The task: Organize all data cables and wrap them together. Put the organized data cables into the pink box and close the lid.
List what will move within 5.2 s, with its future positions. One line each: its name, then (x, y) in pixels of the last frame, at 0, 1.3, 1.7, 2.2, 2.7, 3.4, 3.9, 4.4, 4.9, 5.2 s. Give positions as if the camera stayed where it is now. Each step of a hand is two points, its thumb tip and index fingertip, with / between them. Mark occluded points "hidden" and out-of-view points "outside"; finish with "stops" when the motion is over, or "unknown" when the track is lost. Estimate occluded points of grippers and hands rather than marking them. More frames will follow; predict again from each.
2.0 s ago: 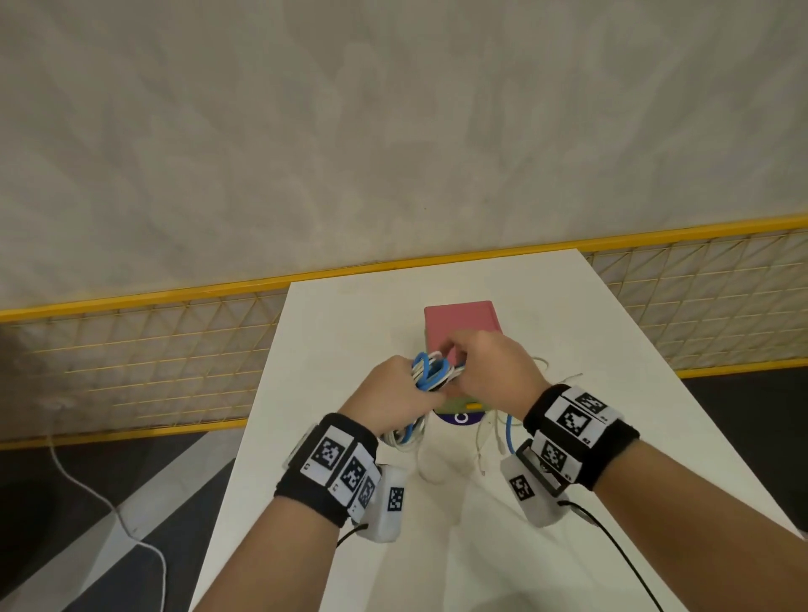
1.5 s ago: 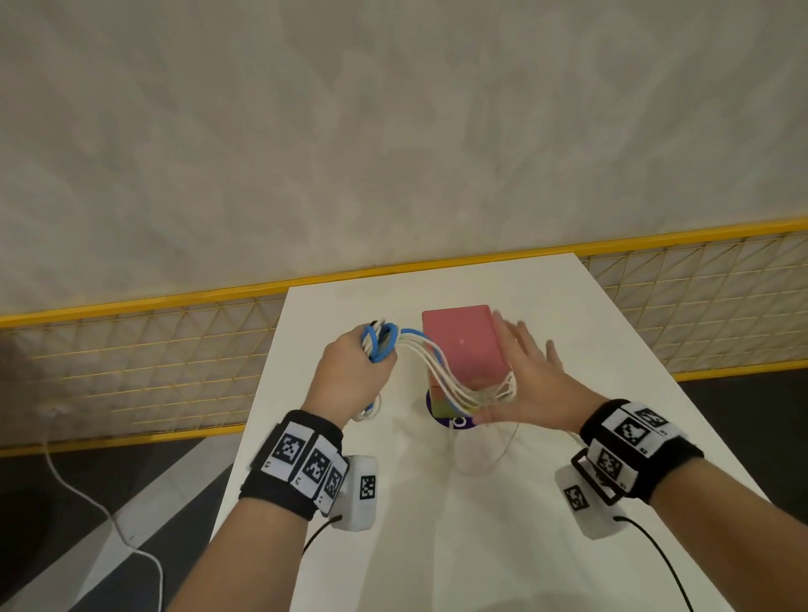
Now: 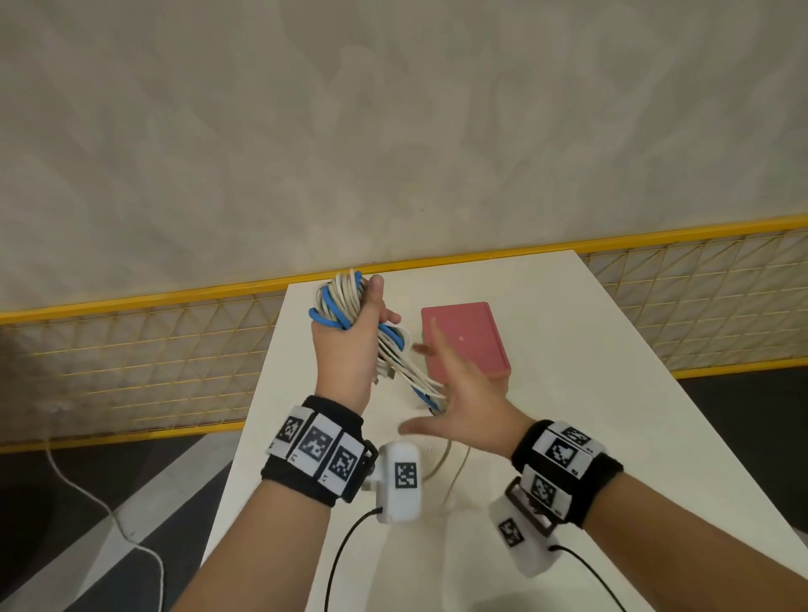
bundle of white and blue data cables: (366, 331) (398, 369) (406, 365) (405, 358) (371, 348) (412, 367) (403, 368) (415, 371) (443, 390) (438, 396)
green drawer of the pink box: (463, 401) (463, 401) (463, 401) (463, 401) (463, 401) (463, 401) (463, 401) (463, 401) (463, 401) (479, 392)
left hand: (375, 275)/(382, 310) (426, 353)/(411, 347) (433, 343)/(415, 341) (435, 332)/(426, 331) (396, 326)/(388, 321) (449, 359)/(429, 345) (430, 357)/(418, 357) (441, 364)/(424, 354) (448, 418)/(448, 361) (432, 424)/(446, 353)
right hand: (401, 426)/(424, 329) (444, 357)/(436, 359) (443, 338)/(424, 347) (427, 349)/(412, 310) (456, 389)/(453, 399) (445, 345)/(436, 338) (464, 357)/(449, 353) (442, 331)/(423, 355) (493, 377)/(507, 354) (473, 402)/(493, 388)

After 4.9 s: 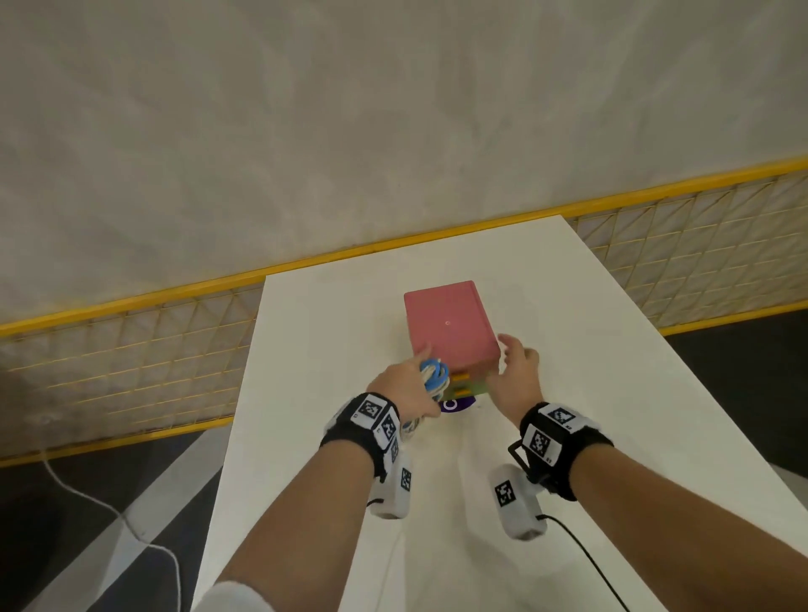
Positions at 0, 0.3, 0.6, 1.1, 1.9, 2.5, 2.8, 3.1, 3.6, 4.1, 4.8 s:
bundle of white and blue data cables: (431, 381) (426, 387) (427, 386) (433, 383) (476, 405) (468, 402) (470, 402) (476, 405) (471, 412) (463, 413) (465, 409)
green drawer of the pink box: (465, 389) (466, 386) (463, 402) (468, 411) (467, 423) stops
left hand: (437, 410)/(434, 349) (421, 416)/(431, 341) (426, 417)/(430, 341) (451, 390)/(440, 368) (488, 431)/(466, 420) (481, 425)/(450, 394) (482, 423)/(451, 392) (487, 467)/(451, 421) (455, 434)/(462, 396) (458, 444)/(449, 424) (458, 450)/(462, 446)
right hand: (482, 363)/(495, 337) (464, 388)/(484, 371) (474, 415)/(488, 392) (501, 415)/(500, 373) (499, 435)/(475, 393) (491, 437)/(475, 384) (506, 435)/(471, 393) (508, 433)/(477, 387) (518, 462)/(494, 440) (498, 444)/(472, 414) (500, 456)/(467, 425)

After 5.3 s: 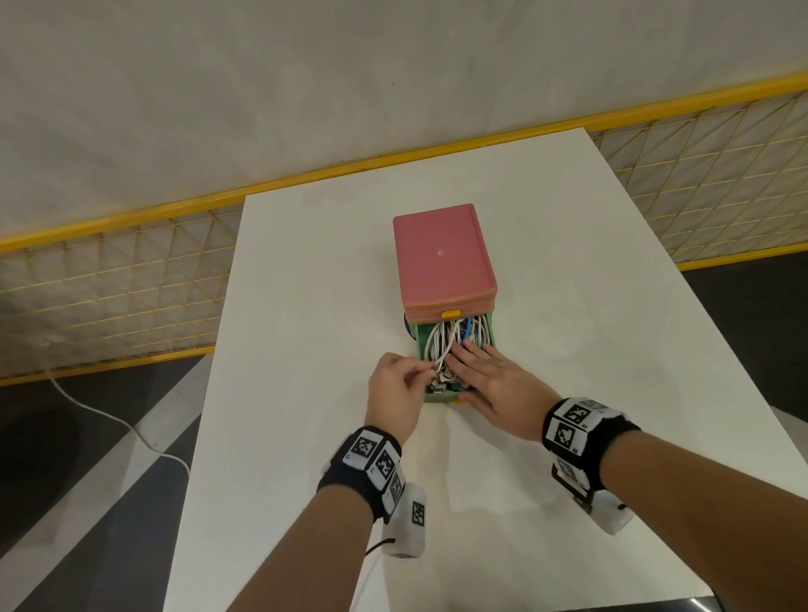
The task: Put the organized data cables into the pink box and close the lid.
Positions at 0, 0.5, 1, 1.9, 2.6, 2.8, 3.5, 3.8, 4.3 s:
bundle of white and blue data cables: (451, 350) (449, 338) (448, 325) (454, 321) (448, 320) (449, 322) (442, 304) (442, 304) hidden
green drawer of the pink box: (454, 361) (454, 361) (454, 355) (455, 342) (455, 340) (455, 337) (451, 329) (452, 333) (451, 323)
left hand: (430, 374)/(433, 366) (426, 347)/(427, 344) (427, 371)/(449, 341) (437, 356)/(444, 323) (423, 352)/(437, 353) (424, 352)/(437, 352) (397, 313)/(422, 273) (424, 328)/(422, 280) (416, 324)/(427, 279)
right hand: (459, 392)/(447, 356) (461, 392)/(453, 358) (470, 372)/(460, 346) (506, 361)/(466, 323) (488, 367)/(474, 360) (483, 364)/(470, 343) (451, 338)/(493, 262) (449, 339)/(497, 269) (450, 320)/(505, 253)

